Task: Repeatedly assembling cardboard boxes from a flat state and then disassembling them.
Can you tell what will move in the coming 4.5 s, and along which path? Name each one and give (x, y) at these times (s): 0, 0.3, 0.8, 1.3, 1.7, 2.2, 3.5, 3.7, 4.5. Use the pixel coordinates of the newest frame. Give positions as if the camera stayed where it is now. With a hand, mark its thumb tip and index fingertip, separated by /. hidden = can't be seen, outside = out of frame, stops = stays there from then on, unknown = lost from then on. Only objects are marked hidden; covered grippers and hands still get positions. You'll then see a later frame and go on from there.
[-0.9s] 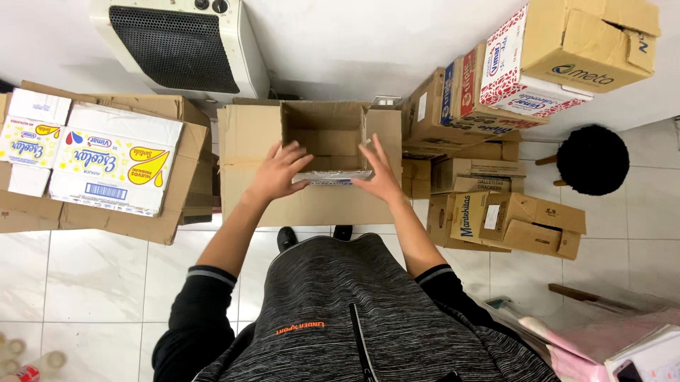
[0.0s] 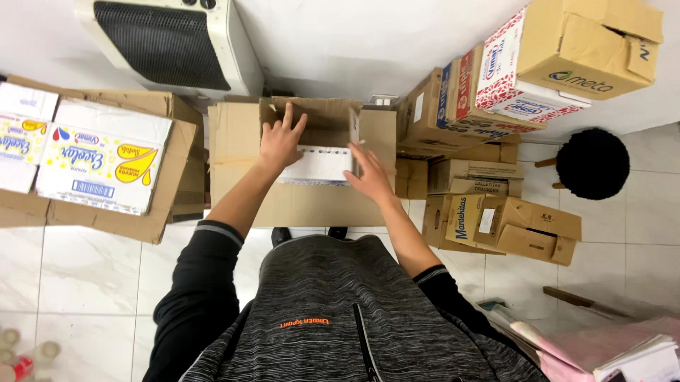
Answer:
small white cardboard box: (312, 142) (316, 143) (318, 148) (320, 147) (323, 146) (323, 146) (311, 150) (311, 151) (411, 200)
left hand: (300, 157)/(305, 116) (279, 153)/(262, 125) (261, 159)/(260, 135) (267, 168)/(273, 149) (301, 159)/(292, 139) (298, 152)/(297, 132) (277, 155)/(269, 152) (282, 161)/(272, 159) (378, 217)/(366, 199)
right hand: (344, 172)/(348, 146) (325, 164)/(324, 154) (314, 151)/(315, 140) (305, 175)/(304, 156) (305, 179)/(310, 166) (302, 177)/(308, 158) (343, 159)/(354, 160) (346, 172)/(354, 173) (437, 240)/(441, 237)

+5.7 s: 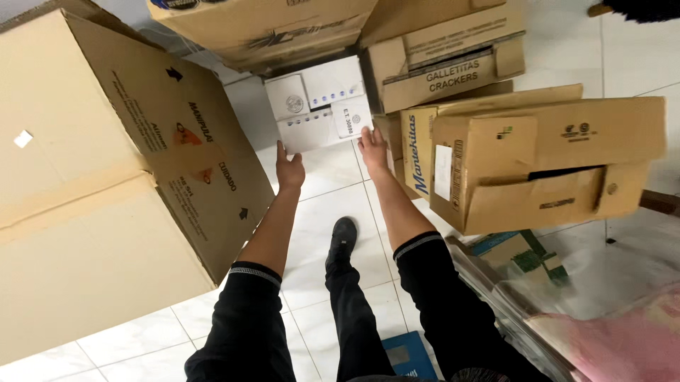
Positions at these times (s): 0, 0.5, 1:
left hand: (297, 155)/(278, 142) (320, 205)/(313, 196) (207, 335)/(212, 322)
right hand: (365, 125)/(370, 124) (341, 162)/(346, 154) outside

